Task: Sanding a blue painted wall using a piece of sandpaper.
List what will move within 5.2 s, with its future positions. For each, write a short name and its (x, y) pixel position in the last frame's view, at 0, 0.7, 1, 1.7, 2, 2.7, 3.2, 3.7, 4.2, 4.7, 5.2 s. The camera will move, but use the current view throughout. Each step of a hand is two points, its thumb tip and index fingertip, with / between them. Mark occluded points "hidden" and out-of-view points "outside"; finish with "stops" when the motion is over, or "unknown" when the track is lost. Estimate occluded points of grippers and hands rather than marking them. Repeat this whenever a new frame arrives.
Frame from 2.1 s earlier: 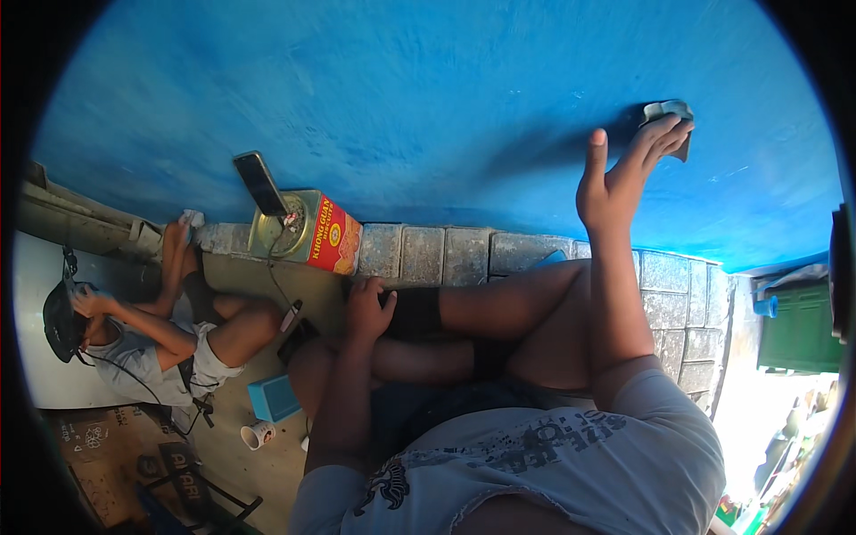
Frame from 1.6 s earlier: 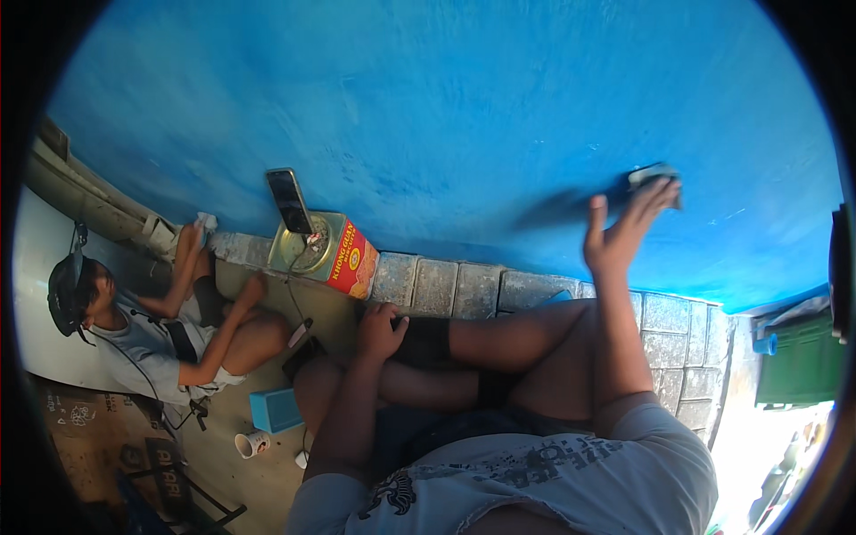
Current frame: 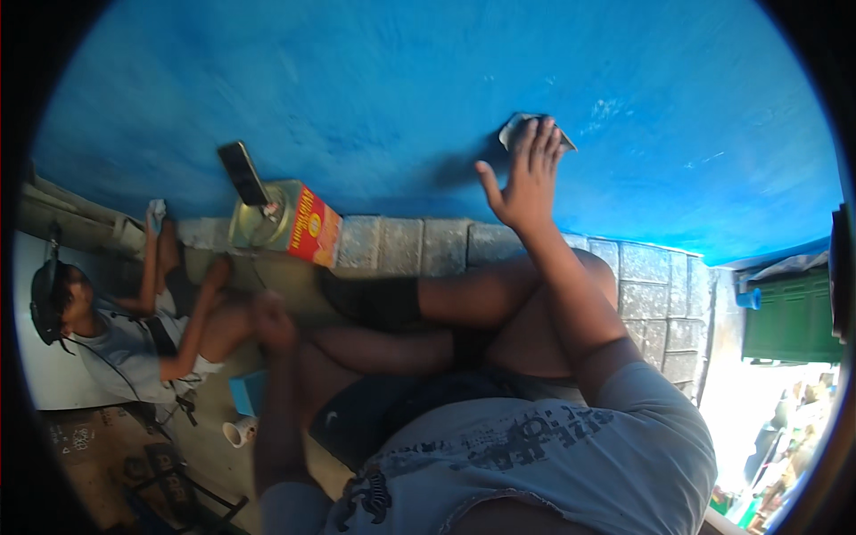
folded gray sandpaper: (535, 134) (652, 143) (617, 136) (667, 131) (675, 130) (642, 125) (600, 140) (608, 133) (683, 135) (579, 142) (620, 134)
left hand: (277, 299)/(270, 291) (322, 282)/(322, 297) (317, 279)/(323, 301) (313, 281)/(321, 303) (315, 282)/(321, 301) (321, 288)/(318, 302) (327, 283)/(326, 302) (323, 285)/(322, 303) (324, 283)/(323, 297) (329, 283)/(328, 305) (325, 284)/(322, 305)
right hand: (480, 165)/(534, 122) (635, 156)/(641, 135) (605, 155)/(602, 134) (647, 145)/(654, 122) (646, 139)/(651, 121) (619, 138)/(623, 114) (586, 155)/(581, 128) (608, 149)/(600, 118) (654, 145)/(669, 118) (567, 164)/(553, 136) (605, 146)/(599, 118)

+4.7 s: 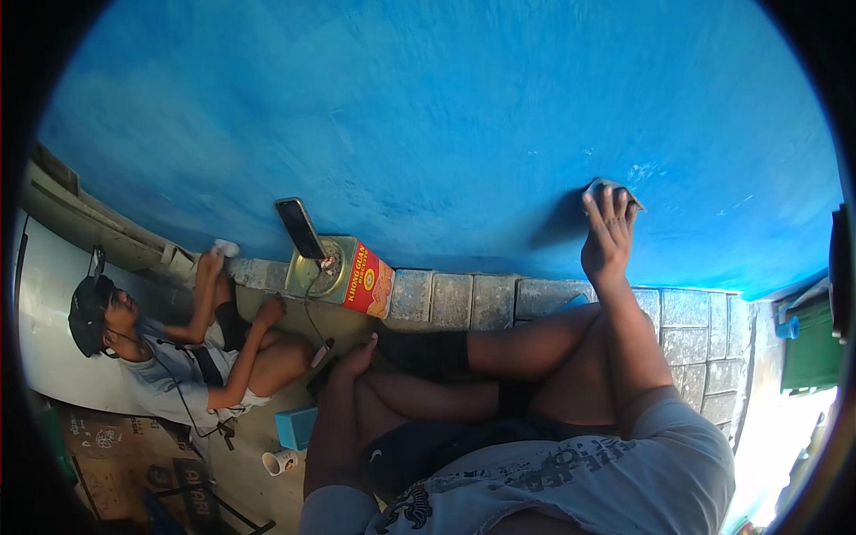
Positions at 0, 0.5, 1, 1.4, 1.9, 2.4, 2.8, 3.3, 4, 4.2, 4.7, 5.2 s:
folded gray sandpaper: (613, 198) (651, 187) (676, 183) (648, 186) (624, 208) (609, 192) (635, 189) (679, 163) (648, 186) (632, 198) (629, 195) (686, 185)
right hand: (602, 220)/(587, 194) (637, 200)/(630, 174) (654, 199)/(657, 167) (630, 206)/(625, 174) (607, 228)/(594, 201) (602, 213)/(591, 188) (623, 205)/(625, 178) (655, 185)/(663, 152) (635, 198)/(643, 172) (600, 209)/(625, 183) (608, 210)/(627, 180) (669, 195)/(670, 166)

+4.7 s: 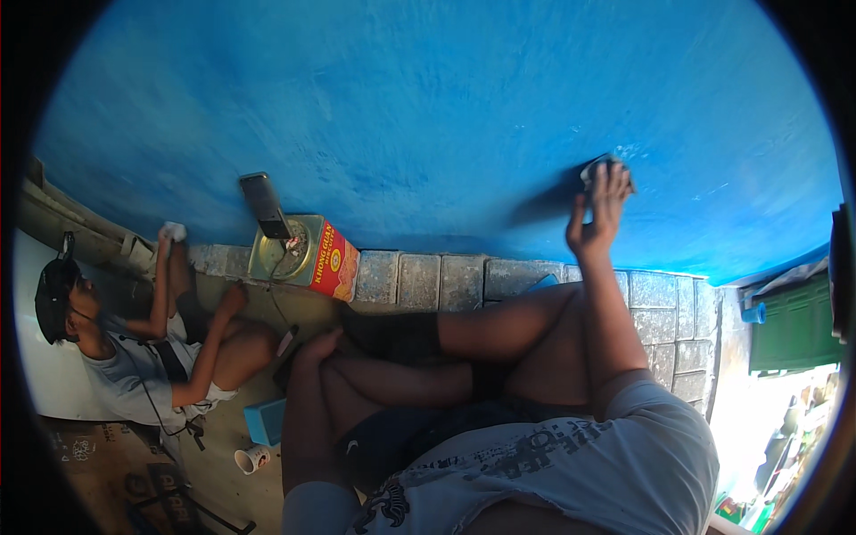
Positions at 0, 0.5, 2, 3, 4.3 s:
folded gray sandpaper: (607, 178) (664, 171) (608, 165) (594, 181) (632, 158)
left hand: (339, 329)/(340, 335) (339, 319)/(336, 333) (331, 335)/(328, 339) (348, 330)/(340, 333) (257, 219)/(238, 200)
right hand: (586, 191)/(607, 163) (647, 180)/(651, 153) (599, 181)/(589, 158) (582, 199)/(576, 171) (609, 183)/(611, 150)

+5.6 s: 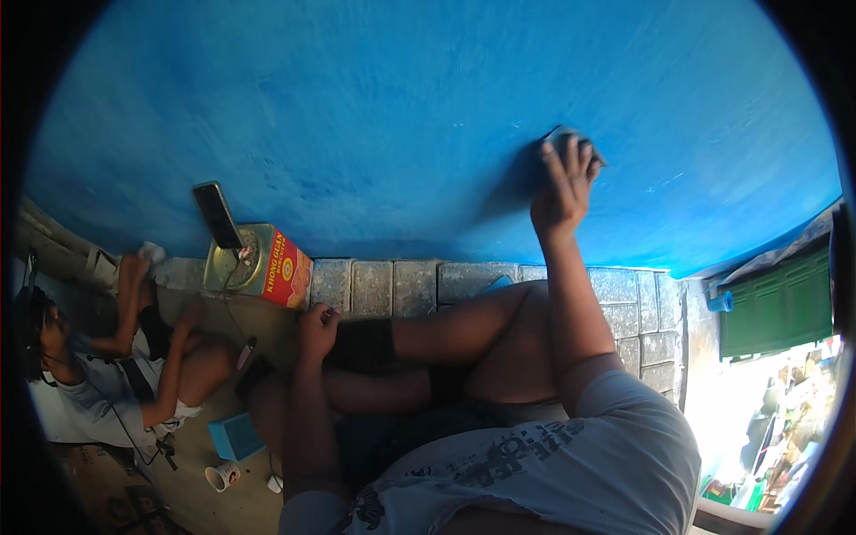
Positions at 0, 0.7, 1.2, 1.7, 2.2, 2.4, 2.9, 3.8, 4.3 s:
folded gray sandpaper: (572, 150) (587, 160) (608, 153) (541, 179) (532, 172) (553, 173) (523, 185) (511, 182) (585, 153)
left hand: (336, 312)/(329, 313) (336, 315)/(332, 312) (338, 317)/(332, 312) (341, 314)/(335, 310) (339, 314)/(333, 310) (343, 313)/(336, 309) (307, 288)/(300, 284) (330, 313)/(314, 304) (340, 307)/(335, 305)
right hand: (554, 177)/(535, 150) (567, 182)/(556, 153) (571, 181)/(570, 143) (534, 196)/(516, 170) (531, 192)/(511, 167) (538, 190)/(522, 162) (519, 207)/(499, 182) (524, 199)/(500, 176) (559, 181)/(549, 149)

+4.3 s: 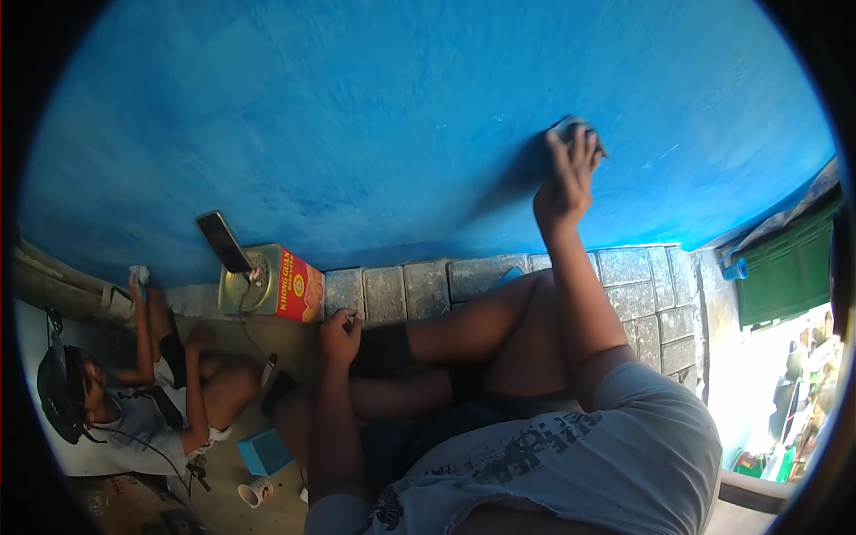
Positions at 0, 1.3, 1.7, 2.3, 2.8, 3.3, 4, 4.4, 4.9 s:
folded gray sandpaper: (576, 138) (561, 136) (572, 133) (572, 143) (574, 141) (586, 138) (587, 127) (577, 131) (531, 156)
left hand: (356, 317)/(350, 316) (247, 249)/(221, 243) (366, 328)/(347, 316) (256, 275)/(231, 263) (249, 255)/(220, 244) (321, 303)/(297, 290) (392, 331)/(382, 323) (388, 321)/(378, 319) (386, 317)/(378, 318)
right hand: (555, 168)/(539, 139) (549, 166)/(526, 140) (551, 161)/(532, 135) (561, 170)/(547, 144) (564, 165)/(547, 142) (560, 168)/(546, 138) (566, 157)/(559, 127) (553, 154)/(555, 127) (522, 177)/(512, 153)

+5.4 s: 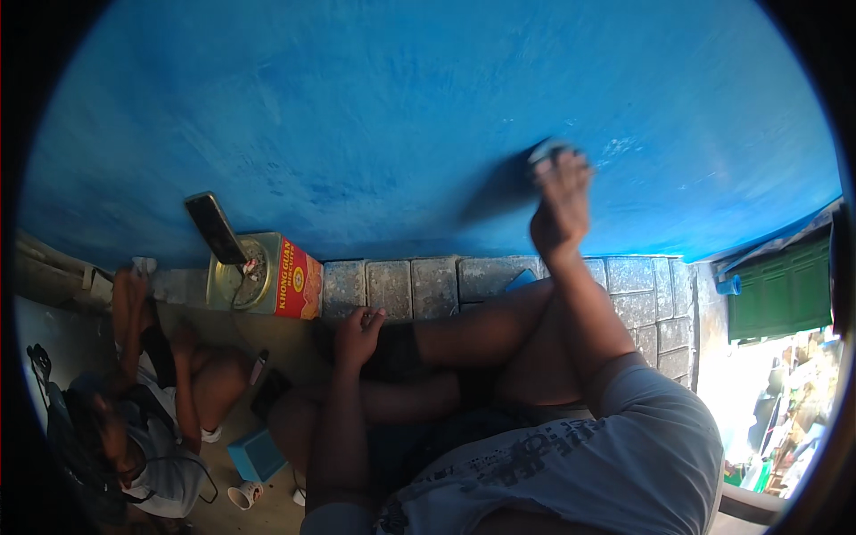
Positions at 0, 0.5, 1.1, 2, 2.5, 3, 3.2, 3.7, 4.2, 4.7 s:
folded gray sandpaper: (559, 162) (634, 133) (540, 174) (627, 151) (558, 179) (560, 166) (586, 166) (549, 175) (617, 154) (624, 153)
right hand: (556, 184)/(545, 160) (594, 162)/(592, 128) (540, 194)/(524, 167) (586, 175)/(586, 142) (560, 193)/(549, 166) (552, 189)/(551, 164) (551, 185)/(578, 154) (513, 199)/(554, 163) (546, 176)/(606, 144) (544, 169)/(611, 143)

